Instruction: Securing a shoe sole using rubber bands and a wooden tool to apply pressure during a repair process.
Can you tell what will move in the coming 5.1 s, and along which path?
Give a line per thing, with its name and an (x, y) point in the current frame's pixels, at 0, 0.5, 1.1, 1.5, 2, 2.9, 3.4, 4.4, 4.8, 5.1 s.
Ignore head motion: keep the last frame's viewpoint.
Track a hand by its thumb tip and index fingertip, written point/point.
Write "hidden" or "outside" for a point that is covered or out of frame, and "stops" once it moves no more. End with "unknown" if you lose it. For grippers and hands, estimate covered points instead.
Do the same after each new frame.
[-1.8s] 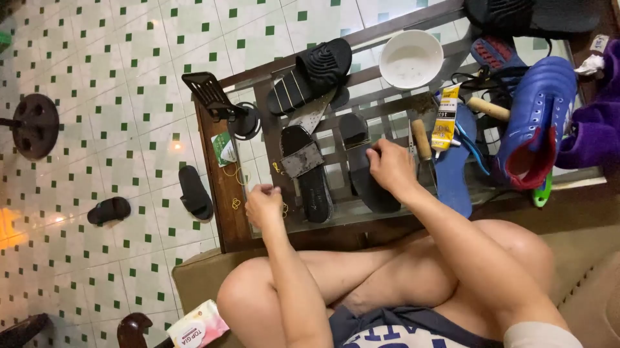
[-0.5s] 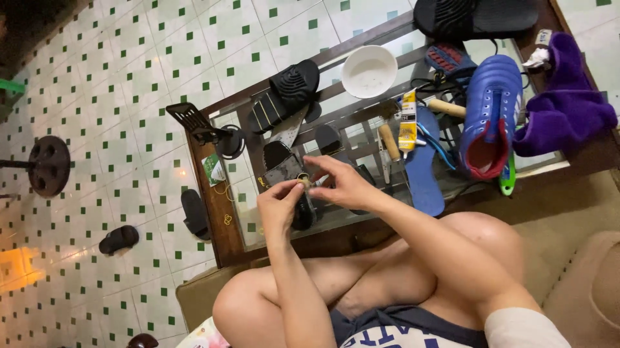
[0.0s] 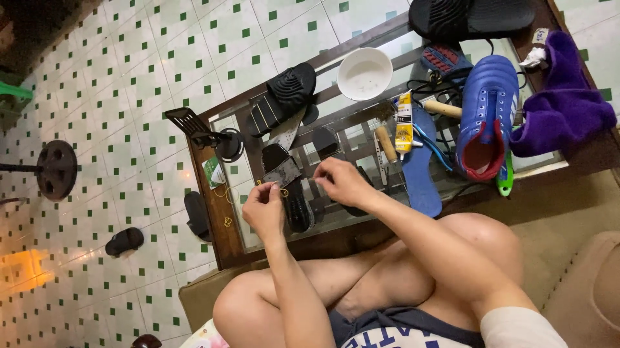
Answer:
black heeled sandal: (337, 170) (337, 170) (345, 172) (338, 171) (346, 155) (346, 149) (350, 168) (313, 153) (319, 148) (340, 166)
yellow rubber band: (300, 180) (319, 170) hidden hidden hidden hidden (347, 166) (339, 154) (370, 142) (394, 157)
small coiled yellow rubber band: (284, 192) (260, 232) stops
left hand: (277, 189)/(274, 186) (313, 176)/(315, 172) (340, 156)/(316, 157) (322, 158)/(320, 148) (348, 177)/(332, 161) (322, 172)/(329, 157) (300, 196)/(313, 205) (318, 171)/(291, 157) (322, 171)/(295, 161) (317, 176)/(317, 174)
right hand: (317, 180)/(316, 178) (332, 158)/(339, 170) (348, 151)/(350, 148) (332, 148)/(328, 132) (350, 128)/(354, 111) (361, 176)/(351, 126) (377, 197)/(370, 130) (391, 141)/(381, 122) (414, 144)/(348, 105) (412, 193)/(346, 142)

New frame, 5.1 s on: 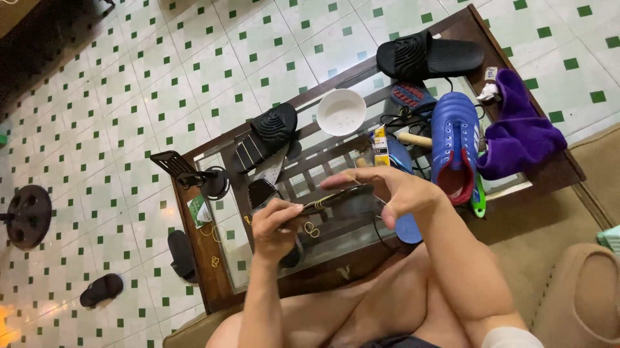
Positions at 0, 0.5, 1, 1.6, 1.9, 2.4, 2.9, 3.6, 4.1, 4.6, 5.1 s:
black heeled sandal: (325, 201) (327, 212) (323, 215) (326, 189) (323, 188) (324, 200) (322, 207) (327, 204) (326, 217) (221, 272) (184, 264)
yellow rubber band: (373, 193) (345, 217) (334, 197) (320, 173) (317, 174) (318, 186) hidden hidden hidden (231, 293) (187, 280)
left hand: (304, 212)/(304, 211) (304, 219)/(314, 217) (301, 226)/(327, 216) (326, 208)/(302, 184) (326, 205)/(304, 190) (307, 200)/(312, 184) (304, 192)/(310, 192) (318, 203)/(322, 209) (327, 221)/(319, 217) (190, 257)/(183, 236) (217, 268)/(205, 259)
right hand: (392, 226)/(328, 181) (354, 257)/(325, 210) (335, 227)/(332, 212) (325, 184)/(319, 177) (318, 181)/(320, 189) (323, 188)/(325, 204) (323, 191)/(320, 198) (326, 217)/(324, 185) (321, 216)/(326, 190) (250, 337)/(238, 335) (134, 296)/(126, 237)

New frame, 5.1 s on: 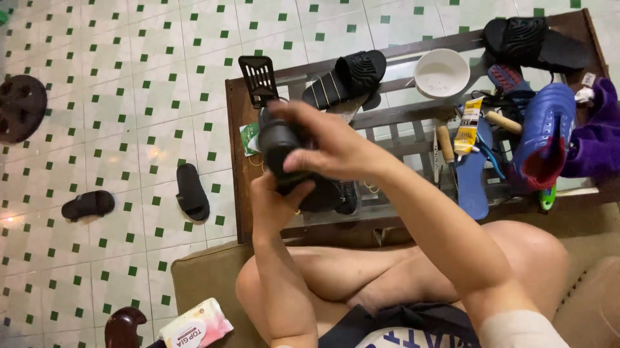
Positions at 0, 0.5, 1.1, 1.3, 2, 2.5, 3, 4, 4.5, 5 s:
black heeled sandal: (298, 164) (263, 175) (327, 173) (345, 157) (348, 169) (337, 160) (356, 165) (372, 155) (367, 165) (384, 152)
yellow rubber band: (287, 185) (236, 170) (298, 181) (312, 163) hidden hidden hidden hidden hidden hidden
yellow rubber band: (371, 186) (369, 185) (380, 170) (384, 165) (406, 135) (403, 124) (396, 138) (416, 129) (402, 135) (390, 141)
left hand: (308, 185)/(297, 173) (263, 168)/(253, 166) (326, 174)/(329, 178) (363, 187)/(352, 181) (353, 165)/(353, 162) (349, 151)/(357, 149) (403, 161)/(388, 172) (383, 158)/(369, 148) (385, 156)/(412, 130) (396, 141)/(399, 131)
right hand: (280, 171)/(271, 110) (371, 182)/(376, 183) (370, 160)/(367, 159) (382, 146)/(385, 156) (411, 140)/(412, 137) (414, 136)/(392, 120) (391, 185)/(387, 146) (418, 159)/(387, 126) (401, 185)/(410, 156) (397, 156)/(412, 162)

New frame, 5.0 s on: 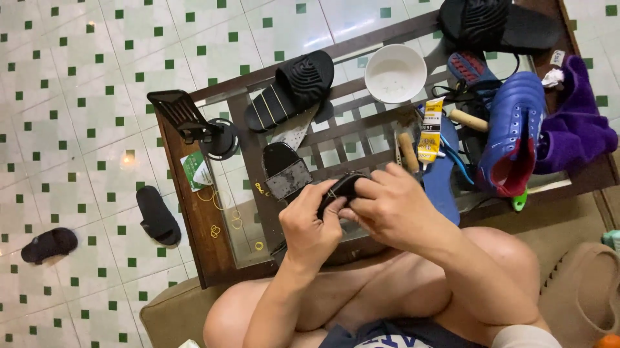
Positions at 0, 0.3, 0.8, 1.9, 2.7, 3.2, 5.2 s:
black heeled sandal: (326, 208) (309, 211) (306, 220) (285, 209) (317, 201) (310, 231) hidden
yellow rubber band: (332, 193) (319, 197) (315, 196) (334, 191) (356, 180) hidden hidden
green and white packet: (197, 170) (197, 170) (197, 170) (197, 170) (197, 170) (197, 170) outside
left hand: (339, 192)/(341, 182) (305, 186)/(296, 173) (291, 199)/(284, 189) (289, 208)/(274, 204) (309, 195)/(321, 192) (337, 223)/(348, 213) outside
right hand: (342, 211)/(361, 212) (367, 212)/(375, 226) (369, 195)/(365, 203) (365, 183)/(324, 154) (346, 205)/(337, 172) (357, 227)/(360, 218) unknown

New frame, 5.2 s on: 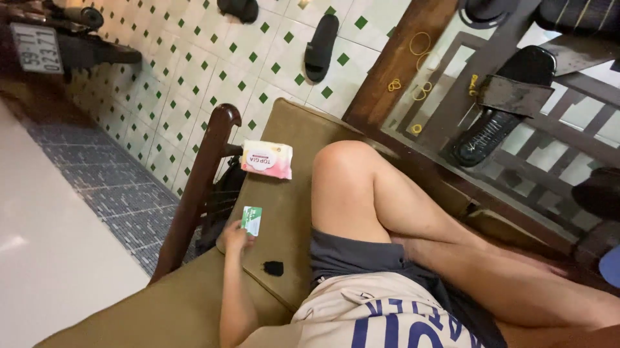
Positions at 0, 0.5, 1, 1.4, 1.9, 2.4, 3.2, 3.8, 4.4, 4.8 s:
black heeled sandal: hidden hidden outside outside (614, 180) (611, 177) (594, 170) (556, 110) (412, 63) (407, 67)
yellow rubber band: hidden hidden (584, 241) (584, 215) (579, 212) (584, 210) (568, 207) (491, 157) (422, 111) (418, 113)
yellow rubber band: hidden hidden outside outside outside outside outside (572, 48) outside outside
green and white packet: (251, 220) (282, 227) hidden hidden hidden hidden hidden hidden hidden hidden
left hand: (242, 231)/(244, 222) (267, 193)/(262, 184) outside outside outside outside outside (561, 95)/(599, 92) (399, 55)/(434, 15) (391, 65)/(421, 26)

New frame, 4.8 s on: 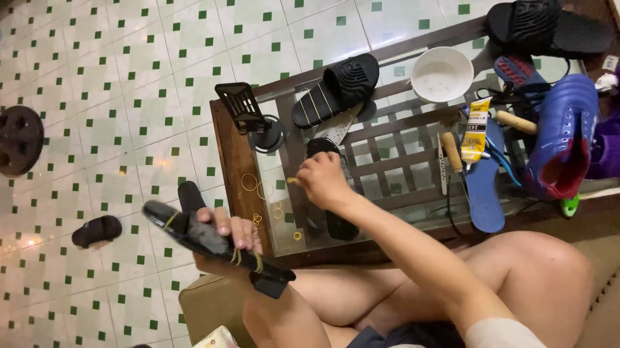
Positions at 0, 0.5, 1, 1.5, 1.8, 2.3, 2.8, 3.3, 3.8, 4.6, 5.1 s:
black heeled sandal: (219, 246) (371, 186) (392, 189) (392, 189) (392, 189) (392, 189) (392, 189) (392, 189) (390, 183) (402, 176) (409, 176)
yellow rubber band: (258, 262) (379, 211) (394, 207) (394, 207) (394, 207) (394, 207) (394, 207) (394, 207) (393, 205) (423, 203) hidden
yellow rubber band: (170, 220) (364, 148) (377, 150) (391, 152) (391, 152) (391, 152) (391, 152) (391, 152) (387, 147) (384, 141) (405, 175)
twisted yellow rubber band: (292, 180) (422, 135) (412, 151) (427, 168) (476, 146) (451, 181) (416, 170) (406, 165) hidden hidden (438, 168)
left hand: (202, 261)/(203, 220) (354, 171)/(344, 167) (404, 168)/(391, 152) (427, 161)/(430, 176) (436, 182)/(434, 191) (451, 193)/(460, 198) (390, 167)/(401, 172) (395, 172)/(401, 175) (391, 168)/(359, 158) (394, 161)/(390, 153) (418, 183)/(401, 154)
right hand: (297, 181)/(302, 180) (429, 144)/(427, 134) (437, 156)/(431, 147) (438, 167)/(438, 164) (486, 147)/(482, 143) (469, 190)/(462, 194) (457, 168)/(453, 175) (417, 162)/(407, 172) (408, 160)/(414, 158) (435, 148)/(422, 148) (449, 175)/(441, 173)

